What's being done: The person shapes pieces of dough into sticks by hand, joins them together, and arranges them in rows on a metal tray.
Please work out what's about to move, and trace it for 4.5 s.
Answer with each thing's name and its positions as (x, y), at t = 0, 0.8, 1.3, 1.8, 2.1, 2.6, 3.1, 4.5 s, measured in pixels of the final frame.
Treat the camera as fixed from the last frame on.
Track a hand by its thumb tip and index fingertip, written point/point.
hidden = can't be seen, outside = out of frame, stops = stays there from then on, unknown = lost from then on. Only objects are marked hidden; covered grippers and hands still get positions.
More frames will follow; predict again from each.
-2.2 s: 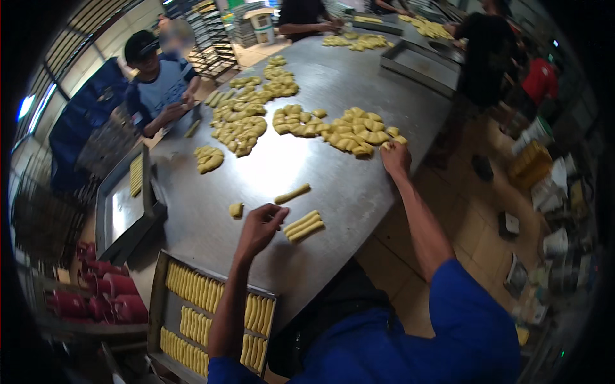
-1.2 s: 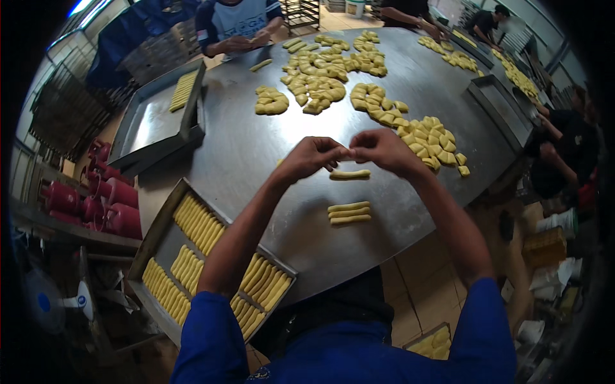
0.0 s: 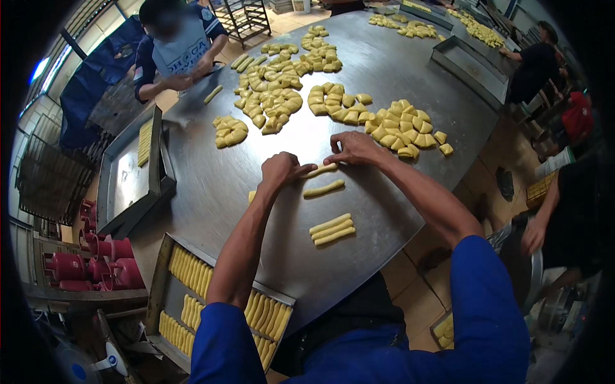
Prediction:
yellow dough stick: (321, 170) (319, 169) (319, 168) (319, 165) (319, 165) (318, 164) (323, 184) (322, 183)
left hand: (317, 169)/(293, 174) (318, 165)/(289, 171) (316, 166)/(291, 170) (313, 171)/(294, 184) (316, 188)/(295, 190) (303, 172)/(304, 162) (310, 205)/(309, 183) (339, 196)/(346, 191)
right hand: (325, 165)/(341, 153) (322, 159)/(338, 151) (322, 161)/(339, 152) (329, 169)/(348, 170) (333, 179)/(354, 175) (335, 162)/(333, 160) (357, 189)/(340, 177) (350, 207)/(352, 188)

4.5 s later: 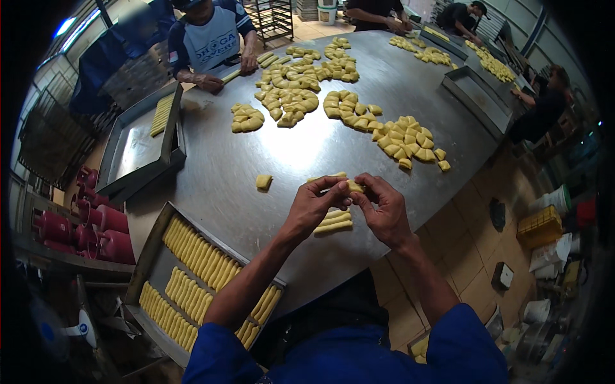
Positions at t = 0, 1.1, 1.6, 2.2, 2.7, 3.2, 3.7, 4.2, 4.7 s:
yellow dough stick: (354, 186) (328, 167) (325, 165) (326, 160) stops
left hand: (344, 185)/(349, 184) (316, 163)/(302, 163) (324, 163)/(302, 166) (325, 160)/(300, 165) (326, 158)/(299, 164) (323, 158)/(297, 164) (321, 157)/(295, 161) (317, 160)/(298, 157) (311, 164)/(310, 152)
right hand: (353, 196)/(356, 179) (337, 161)/(351, 155) (331, 161)/(344, 155) (331, 159)/(345, 153) (331, 155)/(344, 150) (328, 155)/(343, 148) (326, 150)/(343, 147) (334, 152)/(345, 149) (351, 157)/(350, 149)

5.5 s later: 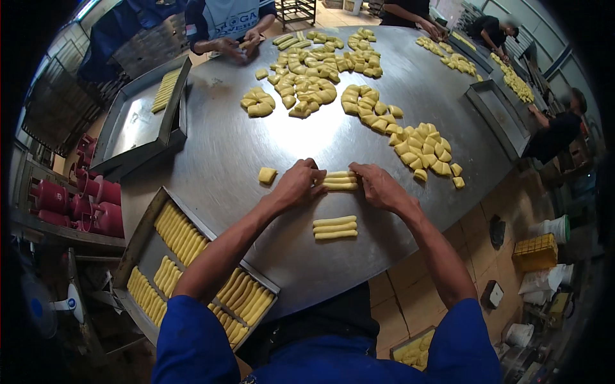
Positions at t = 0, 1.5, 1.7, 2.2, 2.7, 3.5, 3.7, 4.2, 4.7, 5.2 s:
yellow dough stick: (338, 180) (195, 263) (157, 289) (152, 260) stops
yellow dough stick: (338, 187) (204, 267) (165, 292) (157, 262) stops
yellow dough stick: (338, 174) (193, 251) (155, 279) (150, 255) (157, 257) (158, 254) (162, 251) (153, 259) stops
left hand: (326, 192)/(325, 174) (205, 274)/(196, 244) (161, 296)/(152, 273) (152, 262)/(148, 256) (156, 266)/(152, 260) (152, 259)/(150, 252) (162, 250)/(163, 243) (155, 282)/(143, 267) (133, 277)/(147, 268) (139, 283)/(153, 272)
right hand: (363, 179)/(352, 170) (203, 244)/(200, 226) (162, 269)/(156, 249) (156, 244)/(156, 234) (162, 249)/(161, 240) (178, 249)/(174, 244) (180, 253)/(169, 245) (177, 281)/(170, 252) (211, 284)/(207, 250) (182, 270)/(176, 257)

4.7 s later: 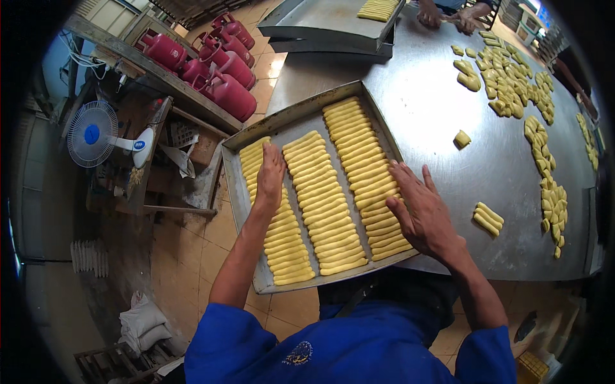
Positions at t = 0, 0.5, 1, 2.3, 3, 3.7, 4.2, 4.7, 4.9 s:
bunch of three dough sticks: (488, 219) (488, 219) (488, 219) (491, 219) (315, 135) (299, 132) (306, 129) (305, 131) (297, 134)
left hand: (263, 146)/(275, 148) (268, 155)/(281, 154) (325, 157)/(319, 131) (484, 221)/(489, 198) (300, 148)/(298, 132) (288, 136)/(283, 129) (298, 126)/(296, 118) (299, 131)/(298, 120) (292, 149)/(284, 131)
right hand: (388, 201)/(395, 167) (332, 170)/(326, 153) (336, 165)/(331, 145) (496, 219)/(496, 214) (331, 127)/(332, 111) (311, 125)/(309, 117) (323, 129)/(330, 124) (327, 140)/(320, 125) (330, 147)/(320, 127)

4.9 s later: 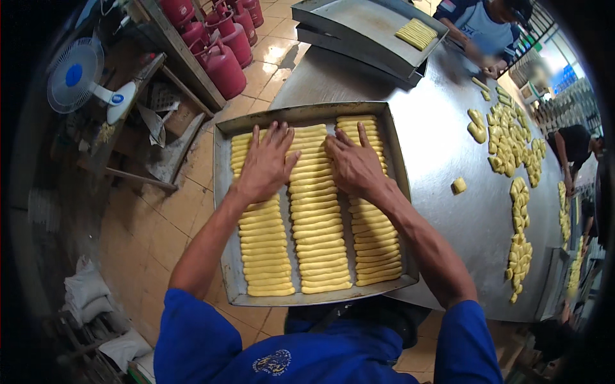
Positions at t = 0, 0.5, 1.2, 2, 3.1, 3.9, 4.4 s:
yellow dough piece: (459, 185) (459, 185) (459, 185) (456, 232) (445, 251) stops
left hand: (295, 150)/(290, 128) (289, 144)/(286, 126) (295, 151)/(278, 125) (460, 236)/(458, 229) (444, 246)/(434, 230) (451, 252)/(434, 232) (451, 247)/(433, 228)
right hand: (335, 158)/(328, 134) (326, 169)/(327, 141) (423, 219)/(427, 198) (460, 245)/(462, 235) (458, 258)/(469, 260) (456, 257)/(466, 255) (457, 252)/(464, 253)

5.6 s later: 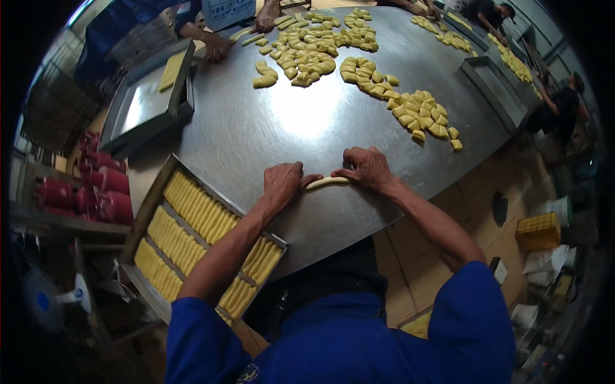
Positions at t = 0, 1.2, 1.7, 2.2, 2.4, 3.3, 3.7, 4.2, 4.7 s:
yellow dough piece: (327, 180) (148, 211) (156, 210) stops
left hand: (321, 176)/(296, 177) (145, 224)/(141, 221) (151, 221)/(150, 218) (151, 233)/(149, 222) (150, 235)/(147, 225) (148, 230)/(147, 229) (112, 300)/(108, 298) (159, 237)/(149, 223) (134, 242)/(132, 236)
right hand: (333, 174)/(351, 164) (156, 197)/(152, 195) (170, 194)/(162, 195) (175, 197)/(164, 195) (180, 199)/(167, 197) (193, 204)/(180, 201) (234, 159)/(222, 155) (281, 171)/(272, 164) (172, 219)/(165, 200)

